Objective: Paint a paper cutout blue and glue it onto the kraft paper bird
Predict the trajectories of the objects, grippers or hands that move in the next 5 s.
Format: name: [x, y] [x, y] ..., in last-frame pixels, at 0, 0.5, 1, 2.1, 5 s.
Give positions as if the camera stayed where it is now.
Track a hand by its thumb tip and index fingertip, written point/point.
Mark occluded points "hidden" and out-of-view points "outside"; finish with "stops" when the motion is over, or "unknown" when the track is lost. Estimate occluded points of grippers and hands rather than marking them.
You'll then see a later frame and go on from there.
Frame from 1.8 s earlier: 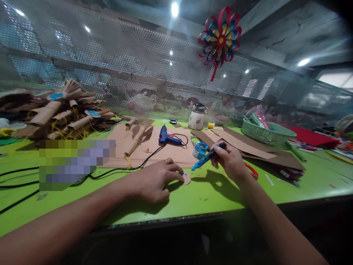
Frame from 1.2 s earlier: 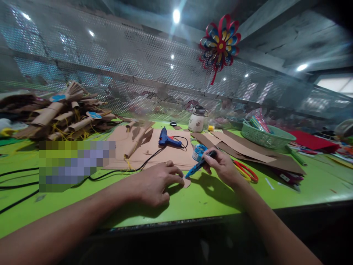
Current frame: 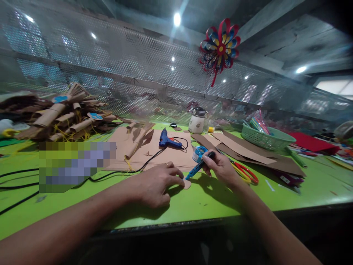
blue and black marker pen: [200, 166] [200, 166] [200, 166] [210, 155] [196, 167]
right hand: [204, 157]/[205, 162] [203, 157]/[205, 162] [204, 157]/[205, 162] [216, 145]/[216, 152] [201, 159]/[202, 164]

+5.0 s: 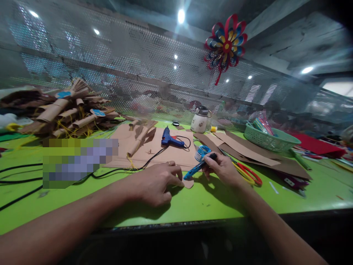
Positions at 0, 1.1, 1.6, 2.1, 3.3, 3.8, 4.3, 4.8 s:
blue and black marker pen: [200, 166] [200, 166] [201, 166] [201, 166] [224, 143] [211, 142] [212, 142] [214, 141]
right hand: [204, 158]/[205, 164] [204, 157]/[206, 164] [205, 156]/[206, 163] [206, 156]/[208, 163] [236, 134]/[235, 144] [209, 137]/[213, 143] [210, 134]/[216, 142] [211, 132]/[217, 138]

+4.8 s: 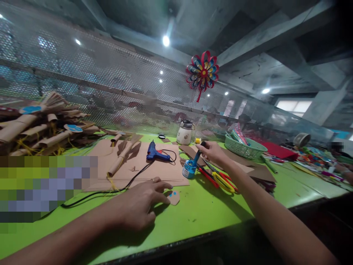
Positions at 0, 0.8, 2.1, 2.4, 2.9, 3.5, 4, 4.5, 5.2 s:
blue and black marker pen: [198, 155] [200, 152] [200, 160] [202, 159] [201, 163] [203, 161] [203, 170] [195, 180] [194, 178]
right hand: [195, 146]/[201, 151] [199, 141]/[205, 148] [199, 151]/[204, 160] [201, 150]/[207, 158] [199, 156]/[202, 161] [205, 156]/[205, 158] [210, 164]/[207, 166] [197, 174]/[197, 176] [198, 170]/[197, 174]

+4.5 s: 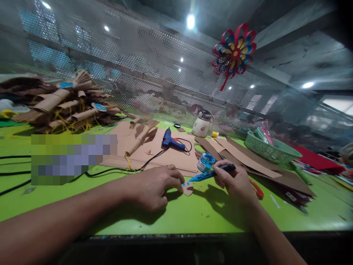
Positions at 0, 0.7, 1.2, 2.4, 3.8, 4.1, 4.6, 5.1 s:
blue and black marker pen: [211, 174] [211, 171] [211, 172] [206, 172] [204, 174] [205, 174] [205, 178] [205, 179]
right hand: [215, 168]/[214, 170] [218, 163]/[215, 168] [217, 163]/[215, 168] [206, 166]/[207, 170] [205, 169]/[205, 172] [205, 169]/[205, 172] [206, 178]/[205, 178] [207, 180]/[204, 178]

